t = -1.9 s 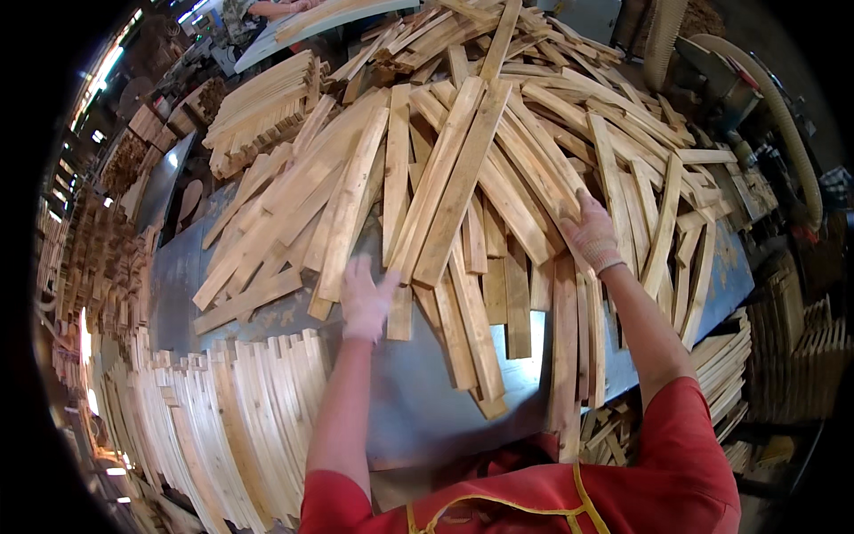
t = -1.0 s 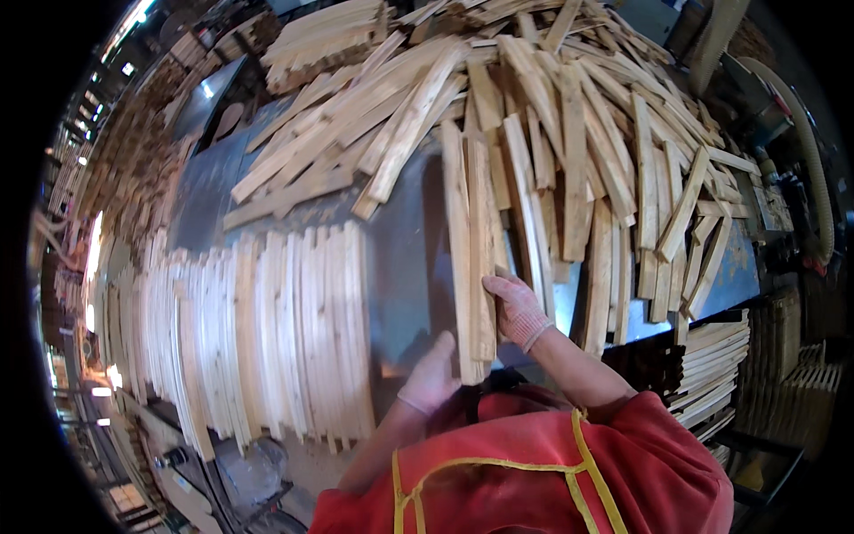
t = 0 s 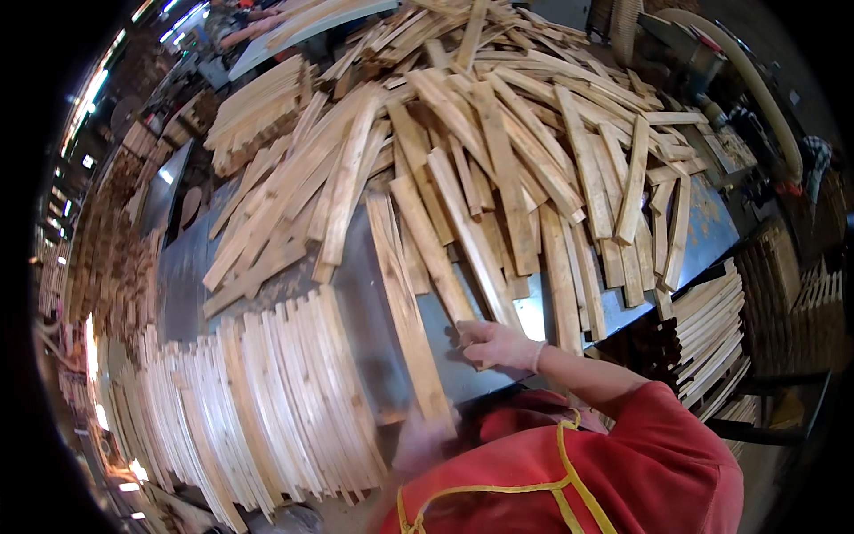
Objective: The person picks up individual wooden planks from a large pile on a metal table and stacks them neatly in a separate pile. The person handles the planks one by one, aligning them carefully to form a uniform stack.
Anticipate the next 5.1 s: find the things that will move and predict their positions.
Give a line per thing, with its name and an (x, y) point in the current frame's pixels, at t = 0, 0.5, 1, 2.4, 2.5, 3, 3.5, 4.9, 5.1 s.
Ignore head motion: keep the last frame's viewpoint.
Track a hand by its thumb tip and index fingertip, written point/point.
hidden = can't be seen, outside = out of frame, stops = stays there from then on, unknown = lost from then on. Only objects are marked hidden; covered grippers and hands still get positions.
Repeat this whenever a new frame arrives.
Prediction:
pale wooden plank: (434, 260) (441, 261) (440, 262) (403, 331) (379, 352) (364, 370) hidden hidden hidden
wide wooden plank: (406, 310) (348, 376) (348, 376) hidden hidden hidden hidden hidden hidden
tan wooden plank: (506, 176) (504, 169) (431, 307) (361, 387) (361, 387) hidden hidden hidden hidden
whitish wooden plank: (471, 243) (471, 243) (471, 243) (424, 318) (399, 343) (376, 364) (364, 369) hidden hidden
flat wooden plank: hidden hidden hidden (411, 213) (411, 213) (411, 213) (408, 208) (383, 355) (383, 355)
long wooden plank: hidden hidden (526, 145) (526, 145) (526, 145) (526, 145) (517, 136) (390, 351) (387, 356)
left hand: (440, 411)/(432, 390) (471, 276)/(435, 253) (427, 350)/(398, 335) (439, 385)/(421, 372) (422, 412)/(396, 396) (421, 401)/(389, 377) (436, 285)/(402, 263) (418, 396)/(385, 376) (416, 397)/(385, 376)
right hand: (464, 353)/(458, 334) (502, 222)/(518, 185) (445, 360)/(451, 312) (442, 376)/(451, 347) (426, 402)/(432, 370) (473, 246)/(475, 222) (549, 190)/(555, 158) (430, 244)/(435, 204) (441, 242)/(438, 203)

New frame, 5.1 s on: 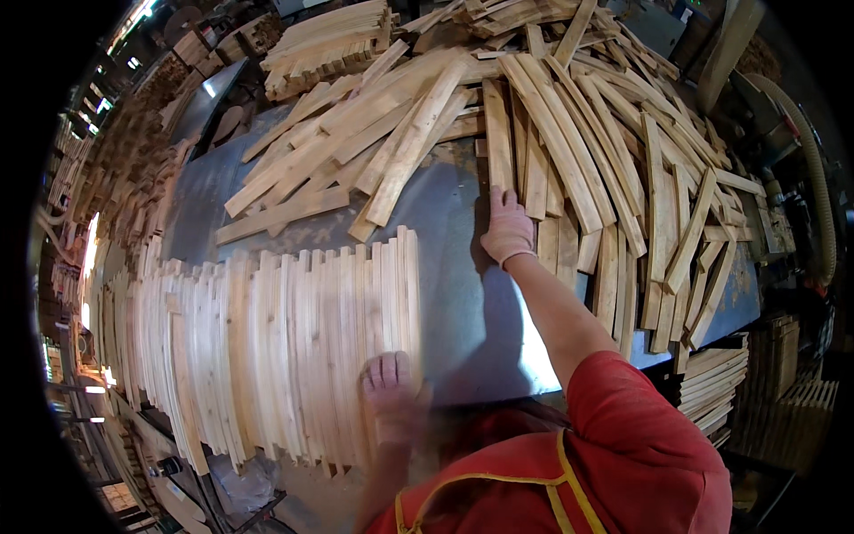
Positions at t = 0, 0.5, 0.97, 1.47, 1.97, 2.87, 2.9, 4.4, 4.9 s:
brownish wooden plank: (499, 150) (438, 336) (421, 334) (421, 334) hidden hidden hidden hidden hidden
yellowish wooden plank: (604, 154) (604, 154) (610, 139) (606, 191) (442, 337) stops
smooth wooden plank: (578, 136) (578, 136) (578, 136) (578, 136) (578, 136) (561, 135) (563, 135) (465, 334) (465, 334)
light wooden plank: (556, 142) (556, 142) (556, 142) (556, 142) (556, 142) (556, 142) (556, 142) (588, 170) (473, 380)
bundle of wooden planks: hidden hidden hidden hidden hidden hidden hidden (435, 338) (439, 372)
left hand: (427, 383)/(402, 354) (438, 367)/(408, 335) (432, 371)/(413, 337) (429, 373)/(410, 340) (455, 354)/(428, 322) (453, 365)/(437, 331) (454, 365)/(436, 330) (476, 358)/(459, 326) (405, 447)/(369, 436)
right hand: (494, 229)/(502, 188) (447, 422)/(452, 388) (598, 206)/(619, 183) (622, 216)/(614, 206) (463, 418)/(453, 391) (565, 198)/(577, 161) (564, 200)/(578, 162) (598, 221)/(594, 209) (482, 414)/(483, 382)

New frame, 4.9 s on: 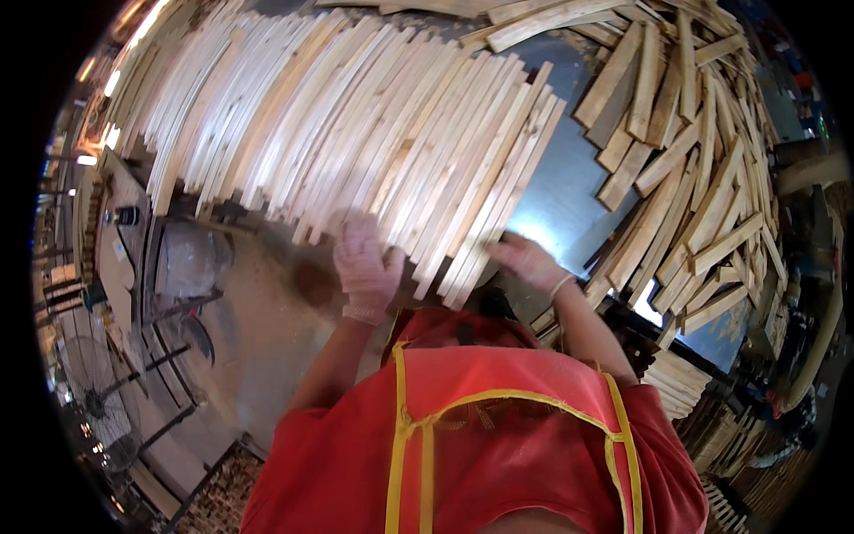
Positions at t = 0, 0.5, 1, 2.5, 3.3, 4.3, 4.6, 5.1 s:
bundle of wooden planks: (474, 184) (513, 183) (525, 160) (299, 122) (317, 119) hidden hidden hidden
golden wooden plank: hidden hidden hidden hidden (417, 79) (276, 70) (263, 99) (251, 103)
left hand: (392, 251)/(364, 219) (466, 285)/(468, 285) (524, 157)/(478, 140) (268, 155)/(260, 131) (416, 142)/(402, 122) (300, 73)/(301, 70) (264, 118)/(255, 91) (361, 149)/(343, 103)
right hand: (489, 252)/(498, 230) (551, 172)/(570, 158) (557, 159)/(557, 155) (307, 152)/(342, 140) (482, 28)/(484, 24) (394, 163)/(423, 145) (388, 177)/(434, 156) (426, 158)/(443, 135)

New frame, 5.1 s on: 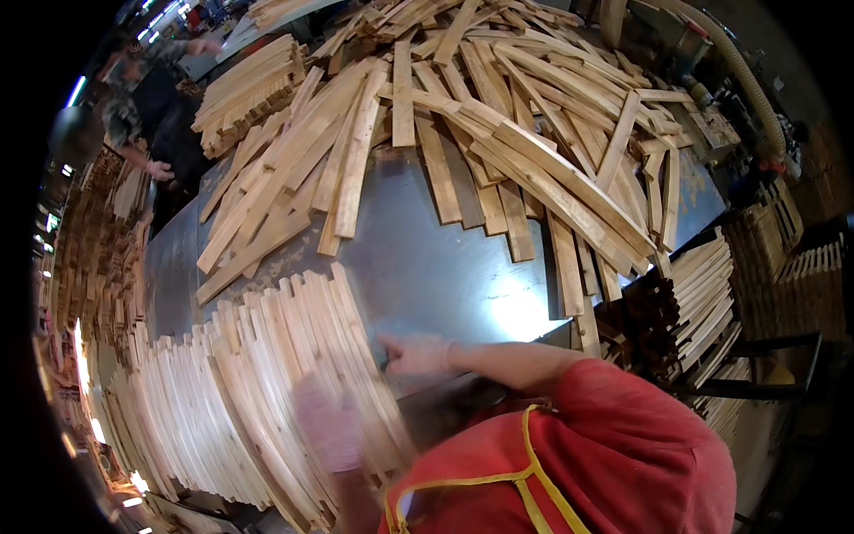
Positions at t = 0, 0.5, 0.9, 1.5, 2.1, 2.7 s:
pair of wooden planks: (554, 200) (536, 156) (478, 299) (386, 354) (383, 353) hidden
small bunch of wooden planks: hidden hidden (584, 202) (584, 202) (575, 190) (454, 320)
left hand: (347, 397)/(303, 378) (391, 385)/(356, 363) (396, 375)/(362, 353) (402, 357)/(367, 335) (396, 362)/(366, 340) (406, 390)/(380, 362)
right hand: (393, 363)/(385, 331) (552, 190)/(549, 158) (507, 342)/(483, 329) (448, 357)/(440, 343) (585, 206)/(586, 172) (490, 339)/(480, 323)

